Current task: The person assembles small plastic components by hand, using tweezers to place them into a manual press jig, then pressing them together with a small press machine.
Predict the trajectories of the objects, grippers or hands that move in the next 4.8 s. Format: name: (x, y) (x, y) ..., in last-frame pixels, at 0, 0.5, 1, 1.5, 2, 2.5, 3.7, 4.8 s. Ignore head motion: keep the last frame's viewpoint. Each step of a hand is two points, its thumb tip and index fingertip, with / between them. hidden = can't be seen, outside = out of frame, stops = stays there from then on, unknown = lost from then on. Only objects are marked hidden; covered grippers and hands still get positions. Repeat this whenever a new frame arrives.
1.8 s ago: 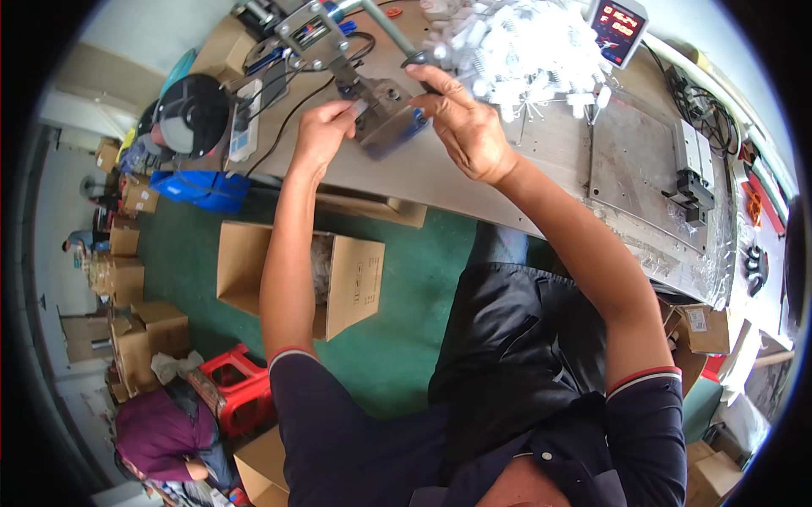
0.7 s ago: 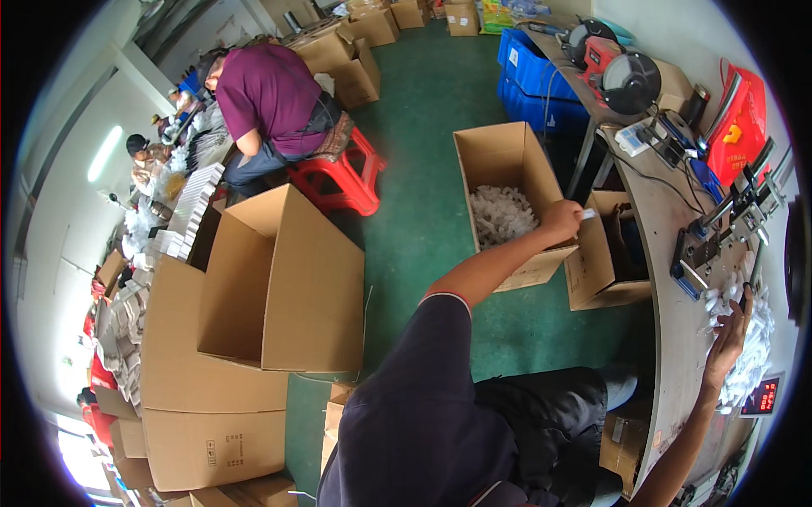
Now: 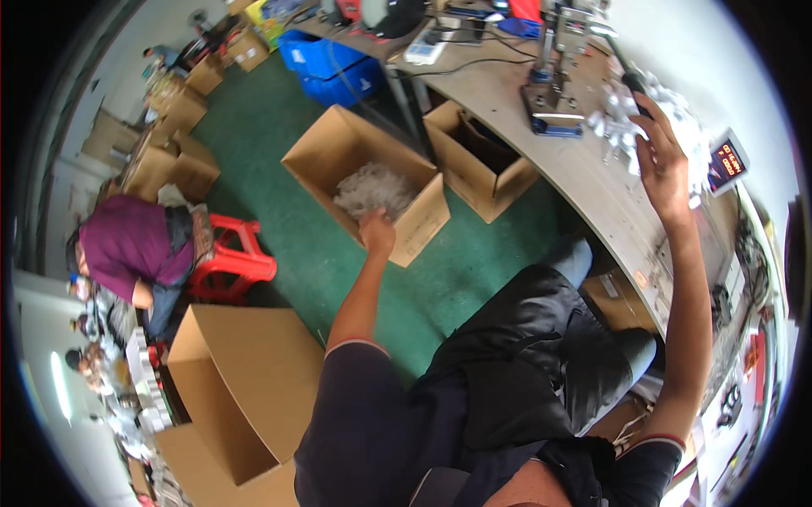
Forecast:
small white bristle brush: hidden hidden hidden hidden (705, 299) (699, 302) (702, 311) (702, 316)
press lever with black grip: (633, 82) outside stops
left hand: (383, 220)/(380, 211) (487, 208)/(493, 198) (665, 207)/(669, 204) (664, 183)/(666, 179) (682, 299)/(681, 295) (697, 294)/(694, 291) (699, 265)/(699, 264) (701, 271)/(700, 268)
right hand: (643, 137)/(633, 117) (677, 238)/(680, 230) (686, 323)/(690, 318) (684, 311)/(684, 312) (694, 306)/(687, 303) (688, 316)/(682, 318) (693, 323)/(690, 327) (699, 318)/(694, 323)

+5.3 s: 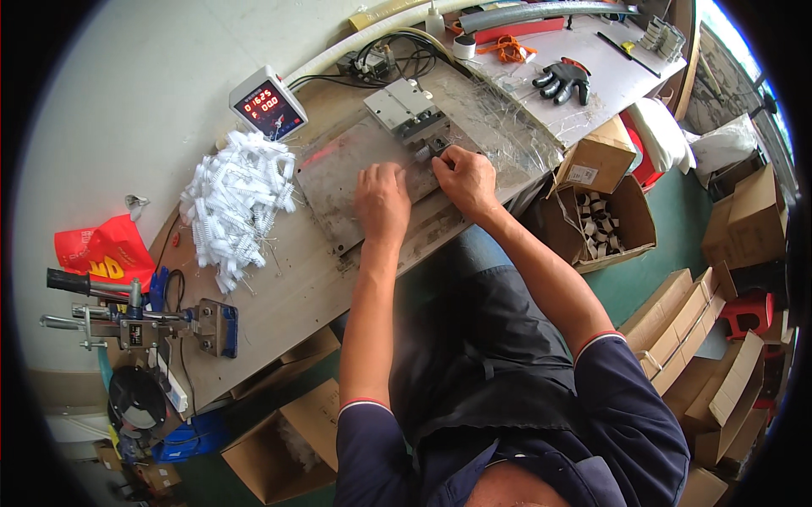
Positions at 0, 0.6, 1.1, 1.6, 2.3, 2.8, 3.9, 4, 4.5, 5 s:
small white bristle brush: (438, 155) (425, 161) (405, 189) (220, 348) (204, 321) (205, 330) stops
press lever with black grip: (69, 281) (69, 281) (69, 281) hidden hidden hidden (197, 291) (196, 290) (199, 293) (190, 298)
left hand: (402, 172)/(397, 171) (396, 180)/(391, 181) (399, 199)/(397, 191) (224, 356)/(223, 349) (205, 334)/(202, 322) (204, 339)/(204, 329) (205, 338)/(205, 330) (205, 338)/(204, 331) (205, 338)/(204, 330) (203, 342)/(197, 333)
right hand: (436, 161)/(444, 164) (443, 156)/(437, 155) (408, 189)/(401, 184) (272, 269)/(266, 260) (59, 277)/(71, 231) (95, 298)/(106, 306) (228, 318)/(213, 324) (228, 319)/(212, 324) (225, 324)/(214, 323) (223, 324)/(208, 326)

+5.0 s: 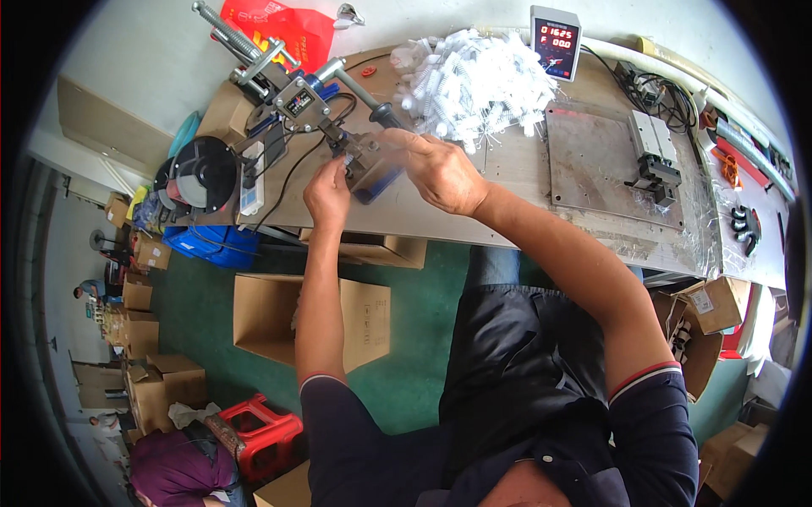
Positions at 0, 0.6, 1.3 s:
small white bristle brush: (346, 160) (338, 171) (322, 254)
press lever with black grip: (386, 119) (379, 131) (397, 86)
left hand: (341, 167)/(342, 156) (341, 172)/(344, 163) (317, 264)/(317, 258)
right hand: (410, 166)/(393, 155) (402, 170)/(388, 156) (428, 118)/(405, 122)

